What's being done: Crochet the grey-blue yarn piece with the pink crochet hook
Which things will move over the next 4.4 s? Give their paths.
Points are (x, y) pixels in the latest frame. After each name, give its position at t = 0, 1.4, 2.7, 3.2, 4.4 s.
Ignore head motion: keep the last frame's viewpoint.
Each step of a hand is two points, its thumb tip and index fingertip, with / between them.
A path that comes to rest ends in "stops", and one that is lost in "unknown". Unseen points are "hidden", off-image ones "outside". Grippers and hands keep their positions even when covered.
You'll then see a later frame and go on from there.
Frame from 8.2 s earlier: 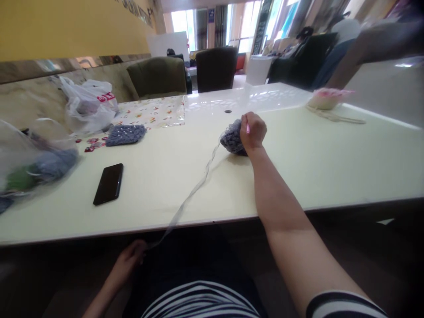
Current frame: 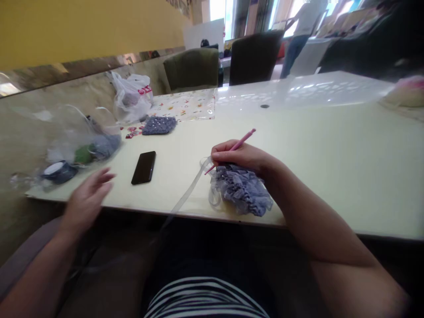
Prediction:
grey-blue crochet piece: (241, 189) (266, 162) (252, 173) (251, 171) (248, 154)
pink crochet hook: (233, 149) (266, 123) (245, 137) (248, 133) (264, 122)
sheer grey ribbon yarn strand: (185, 196) (168, 178) (163, 186) (212, 140) (191, 153)
left hand: (112, 183)/(112, 171) (92, 171)/(93, 158) (113, 162)/(112, 152) (207, 139)/(210, 129) (154, 155)/(152, 147)
right hand: (210, 160)/(219, 165) (245, 129)/(236, 124) (226, 145)/(235, 149) (227, 137)/(227, 144) (247, 116)/(246, 127)

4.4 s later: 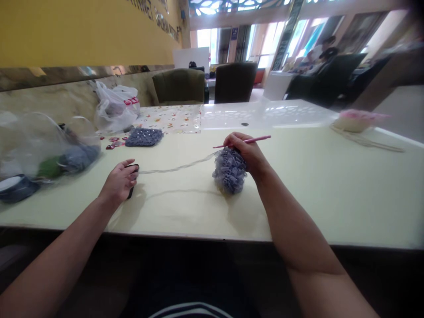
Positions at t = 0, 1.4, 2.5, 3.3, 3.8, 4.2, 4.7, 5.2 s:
grey-blue crochet piece: (230, 170) (224, 170) (212, 176) (193, 181) (189, 182) stops
pink crochet hook: (243, 142) (240, 143) (230, 151) (216, 171) (209, 176) (213, 169) (211, 173) (212, 173)
sheer grey ribbon yarn strand: (176, 168) (192, 158) (190, 151) (167, 211) (164, 211) (162, 211) stops
left hand: (137, 169)/(135, 161) (177, 169)/(177, 156) (183, 159)/(186, 145) (198, 166)/(193, 130) (188, 158)/(191, 141) (188, 169)/(194, 144) (186, 166)/(189, 143) (186, 166)/(189, 144)
right hand: (228, 136)/(227, 146) (227, 135)/(225, 146) (215, 142)/(214, 153) (200, 159)/(200, 162) (197, 168)/(195, 165) (198, 167)/(195, 170) (196, 169)/(192, 172) (195, 170)/(192, 172)

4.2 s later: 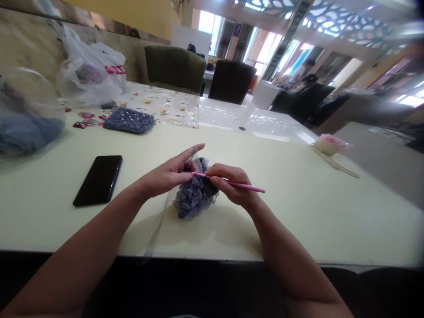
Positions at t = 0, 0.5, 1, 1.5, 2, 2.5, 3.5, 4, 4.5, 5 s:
grey-blue crochet piece: (194, 194) (189, 189) (191, 190) (191, 191) (192, 197) (192, 199) (203, 198) (197, 197) (192, 198) (196, 199)
pink crochet hook: (230, 183) (226, 187) (225, 186) (207, 201) (206, 201) (221, 195) (229, 178) (212, 195) (223, 196) (213, 191)
sheer grey ribbon yarn strand: (158, 230) (154, 228) (153, 228) (153, 231) (154, 233) (152, 233) (154, 232) (151, 235) (146, 240) (147, 244)
left hand: (197, 177)/(203, 145) (192, 172)/(196, 143) (192, 172)/(195, 144) (194, 173)/(196, 143) (199, 175)/(195, 154) (193, 176)/(193, 147) (201, 170)/(199, 143) (207, 174)/(202, 148) (201, 177)/(205, 148) (208, 176)/(204, 151)
right hand: (211, 178)/(205, 180) (207, 179)/(201, 181) (206, 180)/(200, 181) (198, 179)/(201, 188) (200, 180)/(202, 188) (203, 185)/(205, 189) (211, 170)/(213, 176) (204, 173)/(209, 183) (204, 181)/(207, 184) (206, 174)/(209, 183)

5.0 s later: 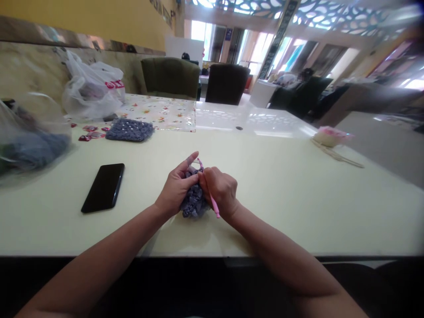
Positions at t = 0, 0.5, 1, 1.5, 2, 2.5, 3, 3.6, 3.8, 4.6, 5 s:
grey-blue crochet piece: (194, 198) (185, 192) (187, 193) (193, 199) (199, 191) (204, 190) (199, 198) (192, 193) (192, 189) (190, 186) (187, 191)
pink crochet hook: (209, 190) (223, 189) (226, 182) (216, 187) (224, 177) (229, 173) (224, 178) (229, 178) (229, 179) (208, 198) (218, 194)
sheer grey ribbon yarn strand: (150, 243) (149, 235) (149, 236) (153, 237) (155, 233) (153, 231) (153, 236) (154, 230) (153, 230) (152, 237) (150, 233)
left hand: (203, 175)/(199, 152) (189, 174)/(197, 154) (191, 175)/(197, 159) (202, 177)/(204, 162) (192, 162)/(193, 172) (191, 163)/(194, 169) (198, 173)/(206, 162) (194, 179)/(201, 161) (193, 177)/(200, 159) (198, 174)/(198, 159) (195, 176)/(200, 163)
right hand: (202, 174)/(206, 183) (206, 178)/(207, 185) (209, 173)/(211, 183) (197, 178)/(202, 178) (209, 168)/(205, 167) (213, 164)/(209, 166) (207, 171)/(201, 172) (210, 175)/(203, 179) (210, 177)/(202, 179) (197, 176)/(200, 181) (199, 183)/(197, 180)

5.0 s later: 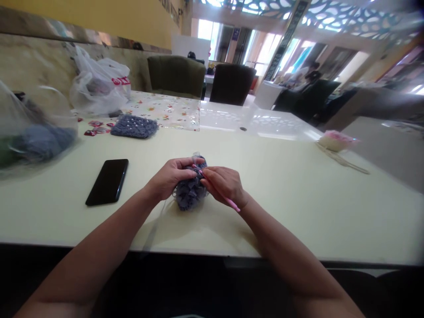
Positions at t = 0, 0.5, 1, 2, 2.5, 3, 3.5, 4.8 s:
grey-blue crochet piece: (190, 188) (194, 184) (207, 186) (206, 184) (208, 181) (211, 179) (204, 189) (192, 185)
pink crochet hook: (221, 193) (224, 176) (229, 172) (228, 175) (234, 171) (235, 169) (223, 182) (227, 182)
sheer grey ribbon yarn strand: (152, 228) (154, 227) (154, 225) (154, 216) (155, 208) (143, 218) (147, 234) (149, 230)
left hand: (199, 174)/(204, 161) (198, 174)/(205, 163) (199, 168)/(204, 164) (187, 155)/(191, 156) (161, 140)/(163, 140) (191, 166)/(191, 168) (205, 171)/(196, 142) (190, 171)/(199, 149)
right hand: (203, 181)/(201, 179) (210, 171)/(206, 176) (213, 164)/(214, 169) (213, 165)/(213, 170) (217, 161)/(218, 167) (221, 158)/(221, 165) (205, 175)/(204, 174) (211, 177)/(211, 183)

